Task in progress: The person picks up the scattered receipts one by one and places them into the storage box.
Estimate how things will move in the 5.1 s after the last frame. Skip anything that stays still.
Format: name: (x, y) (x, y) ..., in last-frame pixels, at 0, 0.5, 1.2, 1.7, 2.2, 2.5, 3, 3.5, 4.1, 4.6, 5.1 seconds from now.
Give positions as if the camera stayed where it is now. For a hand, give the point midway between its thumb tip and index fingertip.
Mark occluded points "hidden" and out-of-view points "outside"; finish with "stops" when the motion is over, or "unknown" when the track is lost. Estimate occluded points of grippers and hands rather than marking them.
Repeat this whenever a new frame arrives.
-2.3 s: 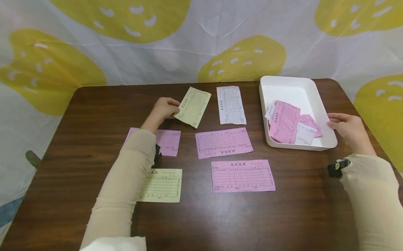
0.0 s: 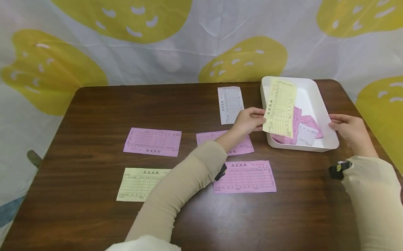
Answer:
yellow receipt: hidden (289, 115) (292, 117) (291, 123) stops

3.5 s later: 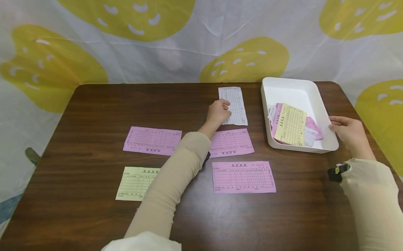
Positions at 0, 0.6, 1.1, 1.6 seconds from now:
left hand: (230, 110) (225, 111) (223, 114) (216, 113)

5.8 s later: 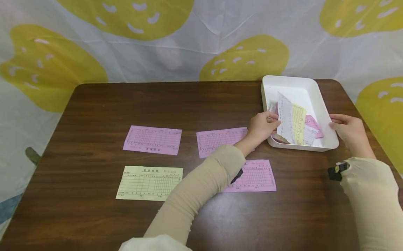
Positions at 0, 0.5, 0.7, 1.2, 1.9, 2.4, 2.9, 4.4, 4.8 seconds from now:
pink receipt: (152, 140) (152, 140) (152, 140) (152, 140) (152, 140) (152, 140) (152, 140) (157, 133) (161, 124)
left hand: (277, 120) (277, 122) (277, 122) (268, 129) (207, 131) (163, 121) (142, 124) (142, 126) (143, 118)

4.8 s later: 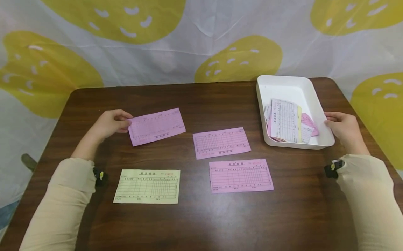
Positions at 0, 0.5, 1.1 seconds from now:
pink receipt: (156, 126) (171, 109) (214, 102)
left hand: (139, 121) (151, 113) (186, 110)

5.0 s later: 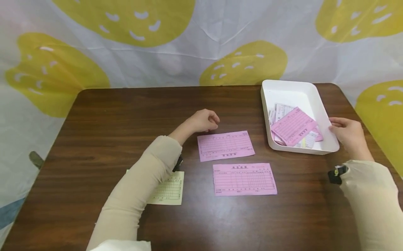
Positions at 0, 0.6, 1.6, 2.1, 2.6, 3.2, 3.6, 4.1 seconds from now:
pink receipt: (225, 146) (226, 145) (226, 144) (225, 144) (225, 139) (230, 127) (236, 110) (247, 94)

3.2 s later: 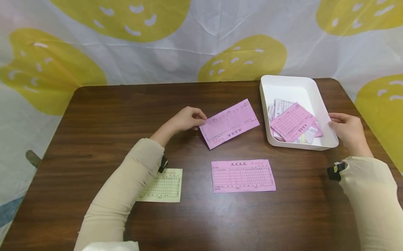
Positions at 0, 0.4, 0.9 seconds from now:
pink receipt: (229, 123) (235, 107) (246, 90)
left hand: (208, 122) (212, 113) (223, 106)

